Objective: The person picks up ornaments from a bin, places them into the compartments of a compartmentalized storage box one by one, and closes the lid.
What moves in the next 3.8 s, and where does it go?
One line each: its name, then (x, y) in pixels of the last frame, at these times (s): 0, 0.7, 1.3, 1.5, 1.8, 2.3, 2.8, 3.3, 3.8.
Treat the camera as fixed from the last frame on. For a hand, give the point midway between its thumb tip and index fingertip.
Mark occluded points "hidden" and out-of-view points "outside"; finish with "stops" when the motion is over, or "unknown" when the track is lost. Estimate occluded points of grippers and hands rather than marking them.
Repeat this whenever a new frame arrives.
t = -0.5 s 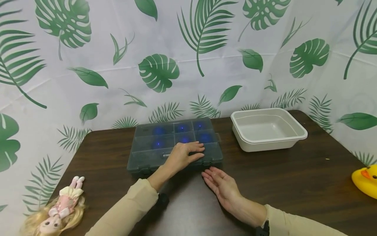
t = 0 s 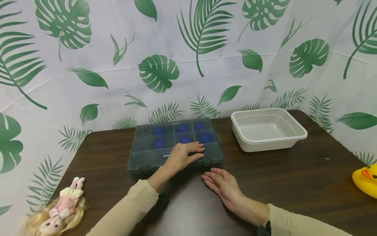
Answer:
left hand: (206, 151) (206, 152) (185, 148) (158, 150) (148, 151) stops
right hand: (213, 171) (209, 164) (198, 170) (183, 174) (164, 176) (157, 177) (157, 177) (154, 175) unknown

